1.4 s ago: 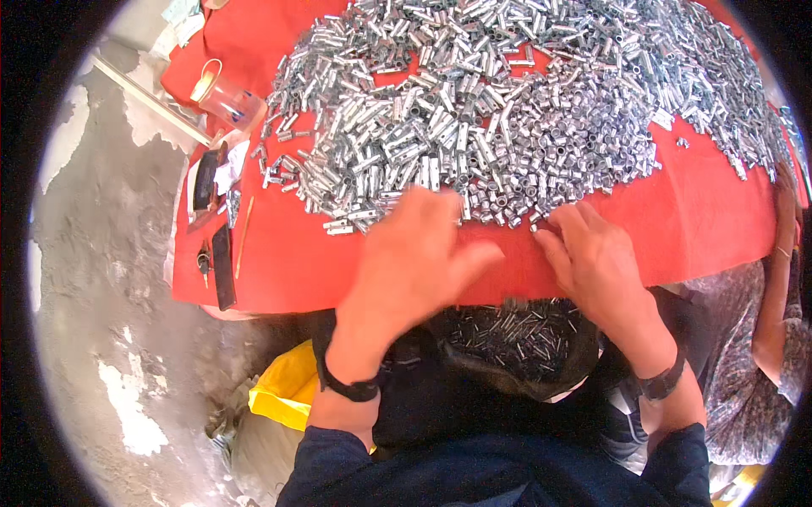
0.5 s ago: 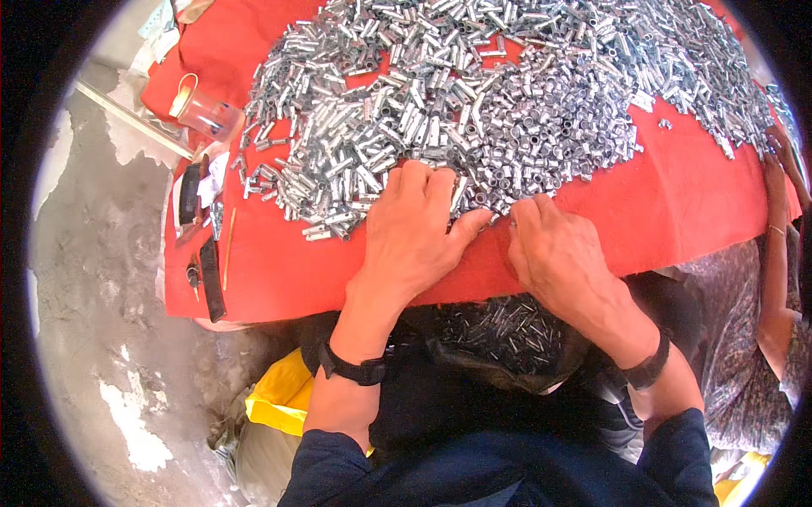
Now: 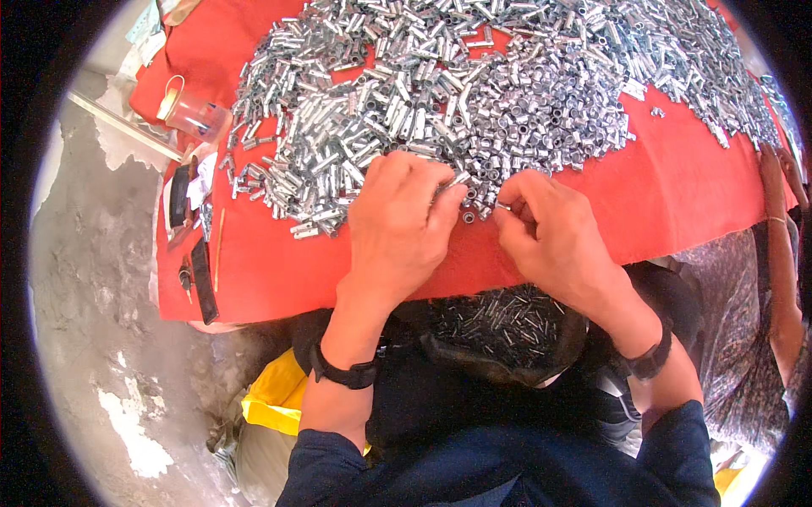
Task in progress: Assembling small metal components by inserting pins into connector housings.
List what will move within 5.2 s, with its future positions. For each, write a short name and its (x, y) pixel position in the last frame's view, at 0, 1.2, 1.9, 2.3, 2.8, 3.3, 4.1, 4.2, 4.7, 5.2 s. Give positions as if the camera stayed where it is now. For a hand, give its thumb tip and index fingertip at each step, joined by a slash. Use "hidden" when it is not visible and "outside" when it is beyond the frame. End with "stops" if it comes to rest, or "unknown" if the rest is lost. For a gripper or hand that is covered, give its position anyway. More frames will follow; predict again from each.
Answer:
silver metal tube housing: (457, 180) (456, 218) (449, 269) (489, 320) hidden hidden hidden hidden hidden hidden
bunch of silver metal tubes: hidden hidden (419, 184) (419, 184) (424, 189) (426, 183) (439, 201) (442, 211) (451, 234) (448, 283)
small metal pin insert: (502, 207) (478, 222) (459, 276) hidden hidden hidden hidden hidden hidden hidden
small metal pin insert: hidden hidden hidden hidden (484, 220) (483, 222) (502, 189) (507, 192) (496, 221) (490, 285)
left hand: (459, 191)/(452, 177) (463, 212)/(459, 212) (480, 294)/(456, 268) (492, 324)/(477, 304) (427, 227)/(423, 152) (437, 205)/(411, 168) (469, 209)/(460, 194) (477, 220)/(467, 200) (481, 245)/(475, 214) (476, 295)/(472, 273)
right hand: (506, 215)/(516, 206) (485, 231)/(490, 224) (471, 278)/(476, 273) (479, 229)/(483, 219) (485, 228)/(494, 216) (484, 233)/(496, 220) (501, 201)/(512, 198) (505, 202)/(514, 199) (504, 227)/(506, 222) (499, 287)/(505, 275)

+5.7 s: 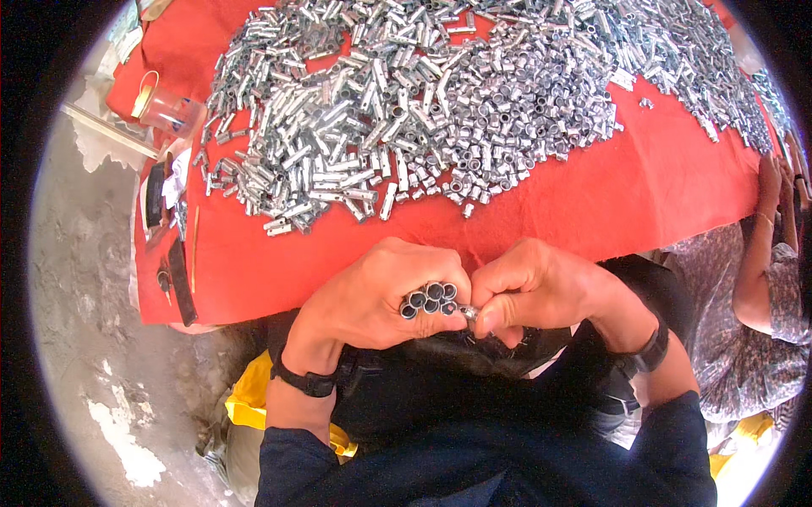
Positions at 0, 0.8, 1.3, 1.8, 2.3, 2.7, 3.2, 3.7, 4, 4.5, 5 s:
bunch of silver metal tubes: (429, 300) (432, 263) (412, 233) (418, 225) (381, 204) (392, 214) (434, 261) (432, 244) (423, 237) (429, 235) (431, 236)
small metal pin insert: hidden hidden hidden hidden (462, 216) (461, 216) (485, 286) hidden hidden hidden hidden
left hand: (464, 330)/(456, 304) (463, 284)/(459, 253) (442, 243)/(438, 232) (455, 225)/(451, 205) (430, 192)/(431, 192) (441, 202)/(432, 209) (479, 275)/(457, 268) (464, 256)/(446, 242) (461, 248)/(452, 232) (466, 248)/(449, 222) (467, 247)/(444, 219)
right hand: (477, 329)/(490, 331) (495, 231)/(482, 216) (476, 218)/(474, 202) (475, 221)/(480, 218) (464, 223)/(465, 215) (471, 223)/(476, 216) (499, 276)/(505, 263) (514, 205)/(507, 194) (509, 206)/(506, 195) (487, 220)/(484, 214) (482, 236)/(481, 229)

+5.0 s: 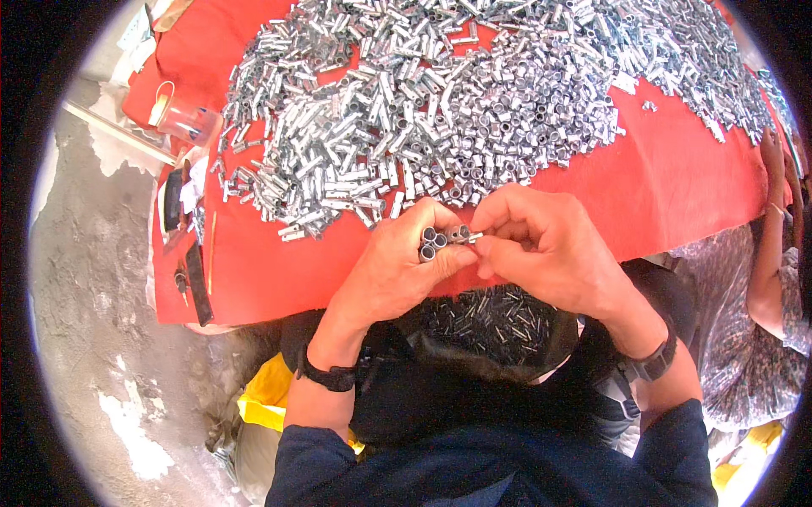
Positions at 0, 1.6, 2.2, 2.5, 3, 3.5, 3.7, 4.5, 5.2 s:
bunch of silver metal tubes: (438, 242) (451, 257) (445, 252) (438, 257) (444, 304) (441, 264) (432, 254) (402, 214) (426, 234)
small metal pin insert: hidden (508, 204) (485, 236) (486, 248) (483, 314) hidden hidden hidden hidden
small metal pin insert: hidden hidden hidden hidden hidden hidden hidden (474, 230) (475, 265)
left hand: (472, 253)/(452, 227) (473, 266)/(461, 253) (474, 261)/(470, 234) (476, 268)/(464, 251) (476, 329)/(472, 314) (466, 270)/(462, 261) (466, 251)/(464, 233) (442, 194)/(445, 206) (464, 229)/(463, 243)
right hand: (486, 242)/(484, 236) (511, 212)/(513, 197) (492, 245)/(493, 239) (497, 255)/(501, 249) (497, 320)/(506, 302) (544, 203)/(540, 191) (544, 200)/(543, 188) (479, 237)/(481, 233) (477, 270)/(491, 253)

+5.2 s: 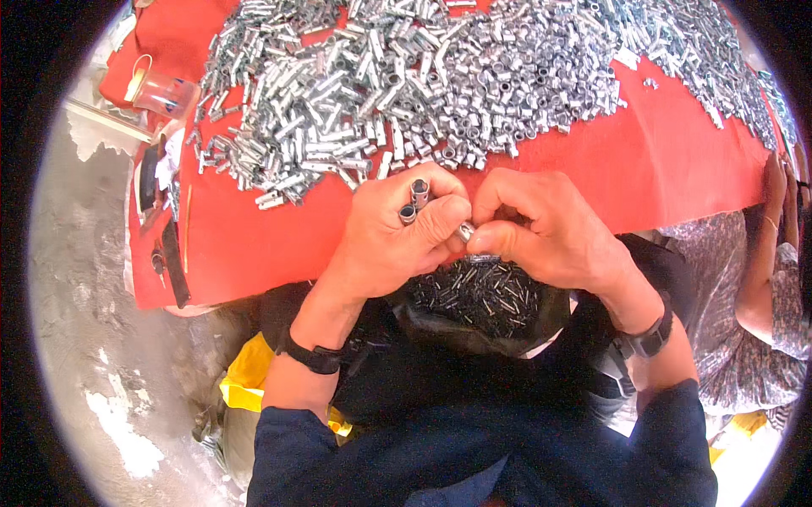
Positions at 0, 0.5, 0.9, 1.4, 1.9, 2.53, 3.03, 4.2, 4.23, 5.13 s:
bunch of silver metal tubes: (416, 200) (486, 278) (450, 214) (453, 205) (453, 204) (451, 273) (451, 253) (438, 184) (438, 184) hidden
small metal pin insert: hidden hidden (512, 154) (484, 188) (474, 200) hidden hidden hidden hidden hidden
left hand: (459, 195)/(457, 211) (472, 288)/(467, 273) (460, 230)/(449, 215) (455, 225)/(456, 194) (454, 224)/(458, 191) (483, 291)/(470, 277) (475, 264)/(467, 250) (447, 177)/(447, 166) (448, 179)/(447, 170) (446, 249)/(452, 228)
right hand: (472, 239)/(486, 222) (520, 162)/(528, 156) (523, 169)/(527, 156) (490, 200)/(491, 193) (480, 206)/(479, 202) (478, 283)/(493, 256) (516, 177)/(513, 165) (478, 199)/(477, 194) (478, 199)/(478, 194) (484, 282)/(503, 260)

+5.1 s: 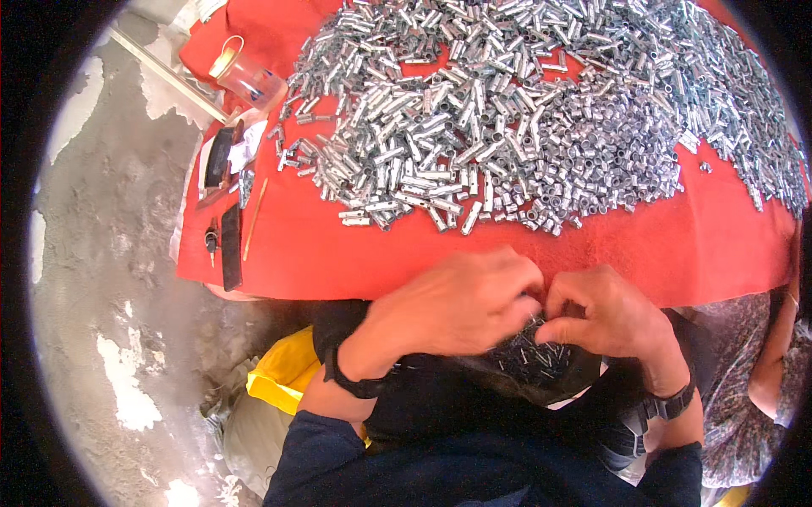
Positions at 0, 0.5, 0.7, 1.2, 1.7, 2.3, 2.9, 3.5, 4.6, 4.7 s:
bunch of silver metal tubes: hidden hidden hidden hidden hidden hidden hidden (484, 190) (508, 244) (506, 249)
left hand: (515, 296)/(524, 278) (419, 204)/(431, 182) (433, 197)/(435, 189) (458, 206)/(434, 201) (497, 213)/(447, 206) (503, 223)/(451, 202) (498, 223)/(470, 207) (519, 202)/(503, 190) (522, 262)/(525, 235) (520, 264)/(523, 236)
right hand: (541, 331)/(560, 314) (550, 267)/(568, 266) (548, 263)/(567, 258) (554, 251)/(574, 246) (554, 238)/(569, 235) (547, 239)/(566, 234) (562, 233)/(575, 230) (559, 219)/(567, 217) (563, 231)/(561, 219) (558, 236)/(560, 227)

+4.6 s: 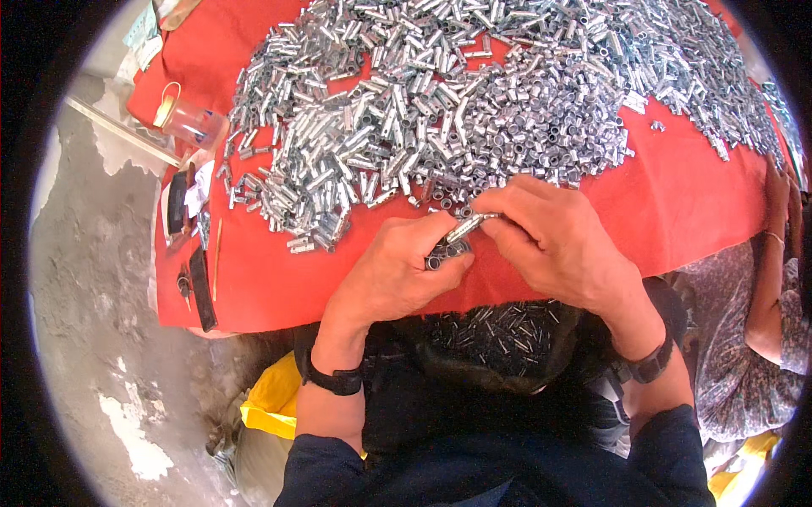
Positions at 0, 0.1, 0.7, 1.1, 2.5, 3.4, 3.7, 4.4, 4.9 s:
bunch of silver metal tubes: (448, 247) (446, 252) (428, 220) (429, 227) (473, 335) (424, 229) (413, 224) (412, 231) (432, 247)
small metal pin insert: (490, 215) (485, 223) (488, 216) (489, 211) (498, 329) hidden hidden hidden hidden
small metal pin insert: hidden hidden hidden hidden hidden (481, 248) (478, 247) (479, 251) (483, 283)
left hand: (465, 262)/(463, 235) (463, 265)/(461, 236) (463, 221)/(451, 205) (462, 225)/(451, 214) (482, 337)/(484, 322) (464, 230)/(458, 208) (454, 213)/(444, 210) (455, 212)/(448, 228) (480, 247)/(471, 256)
right hand: (496, 226)/(492, 214) (492, 232)/(494, 222) (472, 233)/(475, 232) (501, 216)/(494, 207) (509, 335)/(515, 330) (491, 258)/(498, 250) (483, 258)/(490, 250) (481, 261)/(491, 252) (485, 292)/(500, 276)

